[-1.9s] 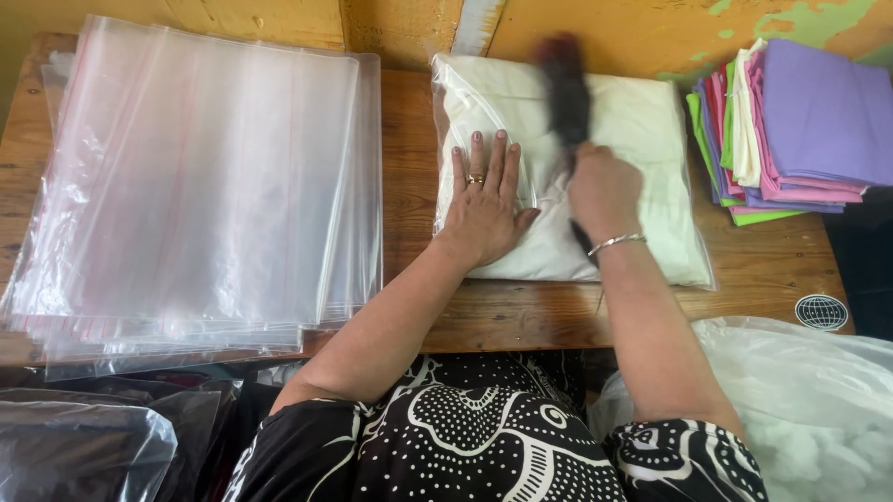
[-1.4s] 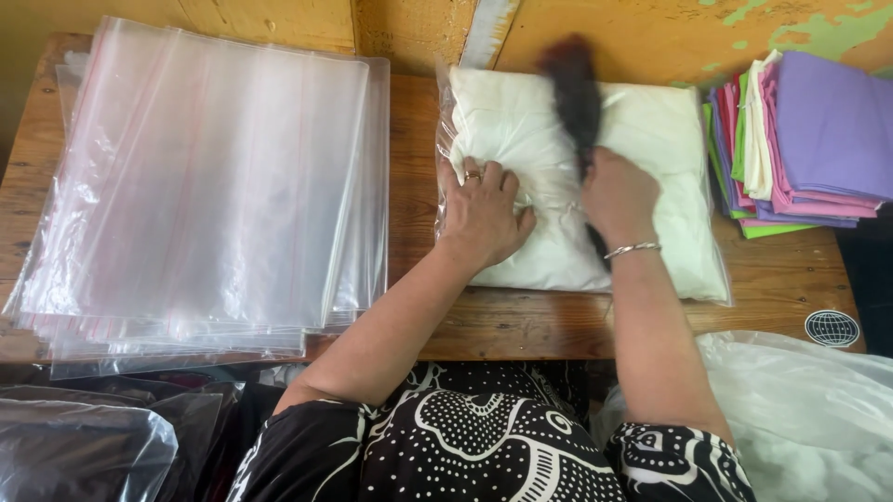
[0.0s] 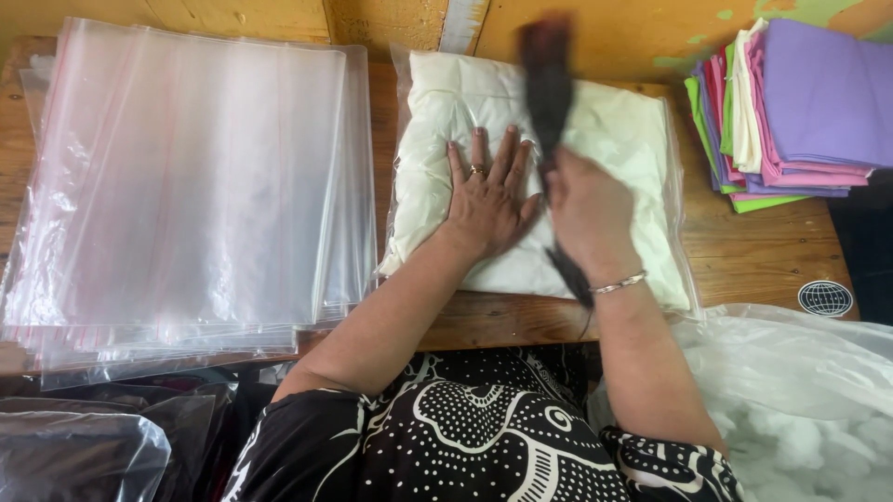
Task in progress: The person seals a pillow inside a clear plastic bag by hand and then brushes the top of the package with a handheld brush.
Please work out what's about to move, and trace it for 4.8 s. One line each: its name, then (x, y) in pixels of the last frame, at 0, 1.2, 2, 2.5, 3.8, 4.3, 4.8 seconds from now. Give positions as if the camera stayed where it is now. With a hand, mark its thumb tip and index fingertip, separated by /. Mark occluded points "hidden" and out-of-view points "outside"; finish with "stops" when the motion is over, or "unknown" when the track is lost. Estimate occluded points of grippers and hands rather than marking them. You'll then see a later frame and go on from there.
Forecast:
dark feather brush: (553, 146) (675, 189) (511, 150) (483, 153) (550, 174) (559, 188) (541, 204)
left hand: (534, 200)/(524, 154) (543, 180)/(514, 125) (532, 175)/(499, 105) (535, 174)/(502, 97) (502, 150)/(497, 81) (515, 155)/(503, 89) (536, 168)/(513, 107)
right hand: (563, 174)/(564, 153) (668, 199)/(677, 200) (535, 188)/(530, 190) (506, 177)/(505, 186) (548, 212)/(548, 189) (565, 233)/(569, 228) (550, 250)/(556, 228)

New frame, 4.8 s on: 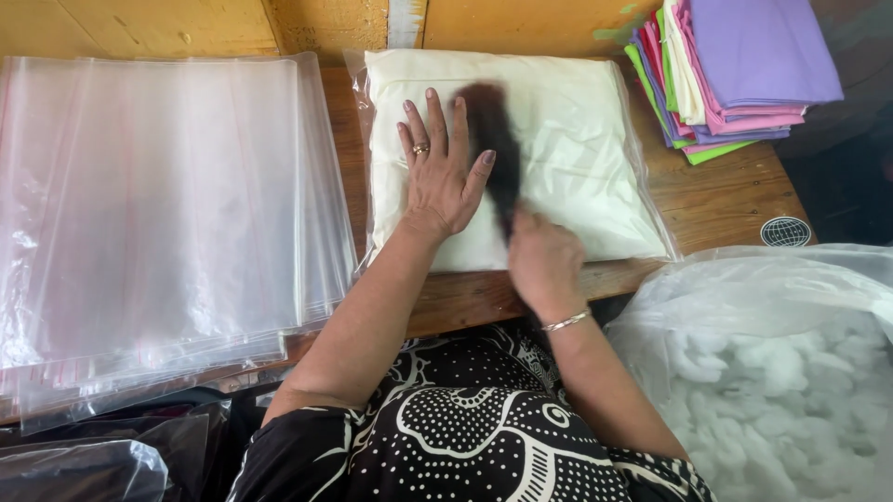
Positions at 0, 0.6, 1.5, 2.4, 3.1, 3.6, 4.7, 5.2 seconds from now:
dark feather brush: (504, 188) (487, 181) (575, 137) (625, 141) (557, 115) (448, 123) (575, 110) (486, 122)
left hand: (491, 153)/(460, 99) (498, 159)/(459, 101) (497, 162)/(459, 107) (504, 173)/(468, 123) (494, 162)/(448, 94) (482, 160)/(434, 87) (478, 144)/(429, 92) (466, 142)/(424, 90)
right hand: (520, 231)/(521, 210) (513, 221)/(509, 200) (583, 161)/(581, 156) (626, 165)/(622, 161) (564, 135)/(562, 136) (464, 143)/(462, 146) (571, 165)/(585, 139) (520, 186)/(517, 159)

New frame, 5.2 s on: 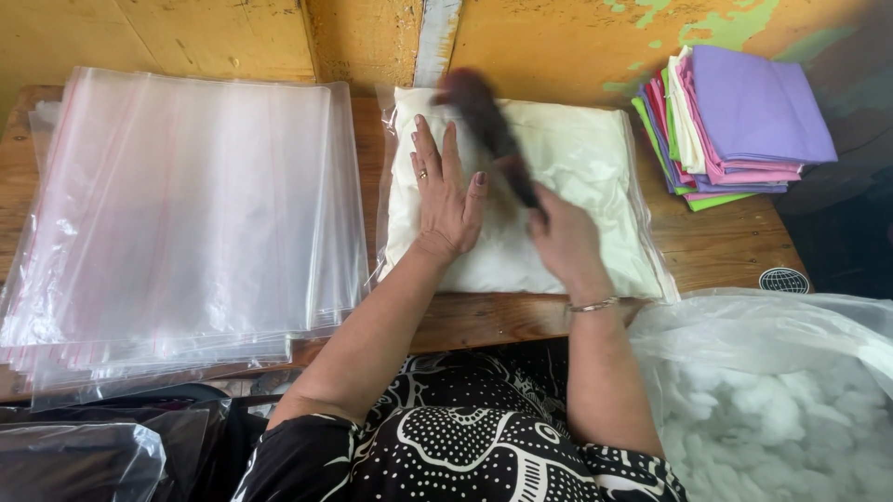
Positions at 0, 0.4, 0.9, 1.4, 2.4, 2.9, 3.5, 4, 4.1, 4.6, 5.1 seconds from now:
dark feather brush: (505, 156) (474, 175) (492, 180) (588, 186) (519, 187) (456, 188) (428, 185) (449, 175) (479, 179) (544, 178) (640, 203)
left hand: (486, 172)/(451, 122) (494, 172)/(457, 119) (499, 174)/(463, 119) (520, 189)/(488, 152) (497, 173)/(462, 122) (491, 170)/(460, 119) (511, 181)/(480, 116) (503, 168)/(472, 128) (504, 173)/(469, 138) (516, 178)/(477, 145) (516, 194)/(479, 152)
right hand: (533, 217)/(531, 193) (494, 246)/(499, 224) (507, 241)/(514, 227) (572, 233)/(585, 214) (538, 243)/(540, 222) (477, 266)/(476, 243) (481, 258)/(481, 255) (494, 250)/(496, 248) (514, 245)/(514, 235) (559, 236)/(562, 213) (629, 233)/(640, 230)

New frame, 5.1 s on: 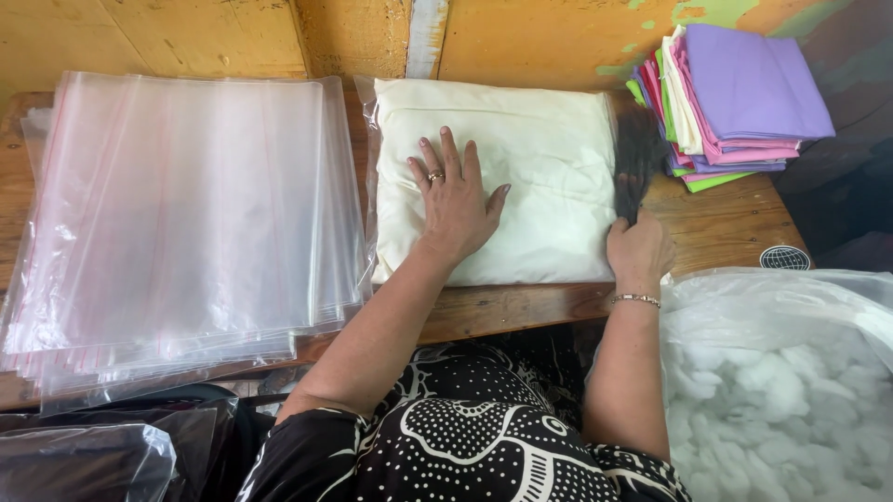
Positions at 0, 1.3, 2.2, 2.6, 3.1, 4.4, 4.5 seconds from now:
cream pillow in clear plastic bag: (500, 184) (445, 205) (459, 192) (456, 181) (463, 187) (460, 192) (458, 196)
dark feather brush: (632, 188) (516, 114) (492, 157) (559, 178) (546, 171) (545, 169) (529, 164)
left hand: (505, 185)/(466, 144) (471, 188)/(446, 141) (465, 210)/(430, 175) (448, 234)/(432, 191) (441, 239)/(424, 192) (470, 201)/(442, 164) (469, 202)/(439, 164)
right hand: (623, 218)/(634, 215) (522, 169)/(529, 149) (499, 229)/(497, 192) (542, 210)/(551, 187) (531, 236)/(533, 203) (531, 216)/(540, 200) (517, 219)/(528, 198)

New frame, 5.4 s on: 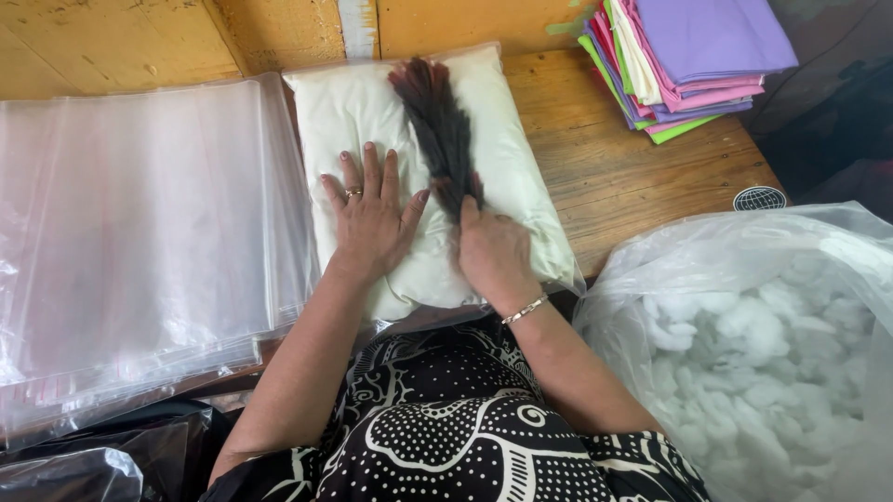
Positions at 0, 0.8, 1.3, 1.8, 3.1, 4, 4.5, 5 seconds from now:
cream pillow in clear plastic bag: (423, 184) (421, 187) (424, 187) (425, 186) (420, 191) (423, 184) (416, 158) (444, 198)
dark feather brush: (453, 170) (512, 142) (471, 156) (453, 155) (490, 127) (509, 152) (506, 59) (483, 105)
left hand: (430, 192)/(393, 155) (433, 201)/(398, 160) (432, 202)/(398, 160) (430, 202)/(397, 160) (411, 188)/(366, 137) (432, 211)/(394, 169) (387, 174)/(389, 192) (431, 175)/(398, 140)
right hand: (471, 231)/(469, 203) (513, 204)/(518, 187) (486, 221)/(489, 193) (473, 225)/(475, 197) (494, 169)/(498, 168) (533, 203)/(545, 196) (550, 114)/(551, 79) (496, 171)/(500, 135)

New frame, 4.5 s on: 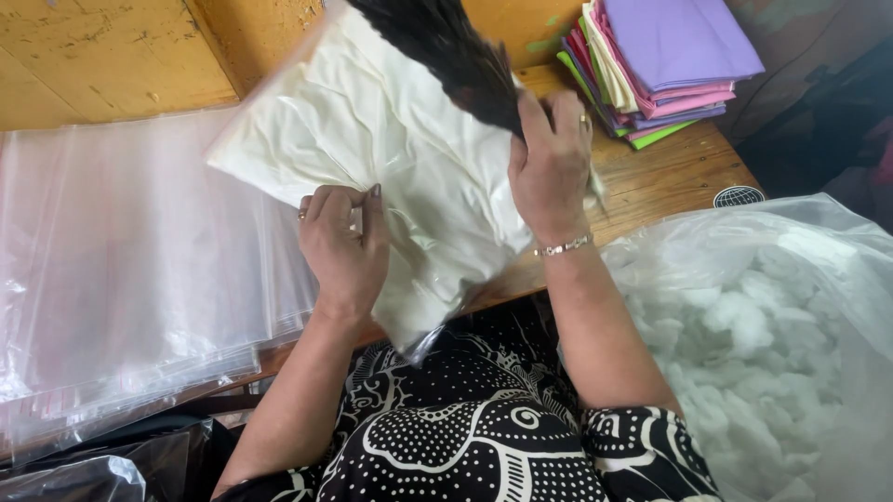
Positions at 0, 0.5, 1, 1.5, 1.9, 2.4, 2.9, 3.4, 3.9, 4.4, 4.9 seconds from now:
cream pillow in clear plastic bag: (398, 174) (426, 211) (420, 213) (430, 214) (432, 213) (422, 212) (434, 213) (436, 213) (425, 211) (428, 207) (384, 229)
dark feather brush: (477, 81) (460, 123) (542, 168) (478, 174) (509, 156) (529, 158) (510, 160) (457, 145) (553, 156) (567, 152) (561, 158)
left hand: (371, 191)/(373, 207) (413, 189)/(381, 159) (442, 215)/(409, 176) (439, 215)/(410, 179) (443, 215)/(412, 176) (438, 205)/(404, 164) (444, 215)/(397, 182) (445, 221)/(396, 181) (448, 214)/(407, 174) (460, 276)/(458, 245) (357, 262)/(377, 239)
right hand: (522, 129)/(520, 97) (476, 184)/(479, 150) (546, 204)/(544, 195) (509, 225)/(506, 212) (510, 216)/(513, 198) (537, 192)/(539, 187) (523, 209)/(526, 195) (489, 209)/(488, 183) (559, 187)/(560, 182) (543, 184)/(563, 186) (529, 233)/(539, 246)

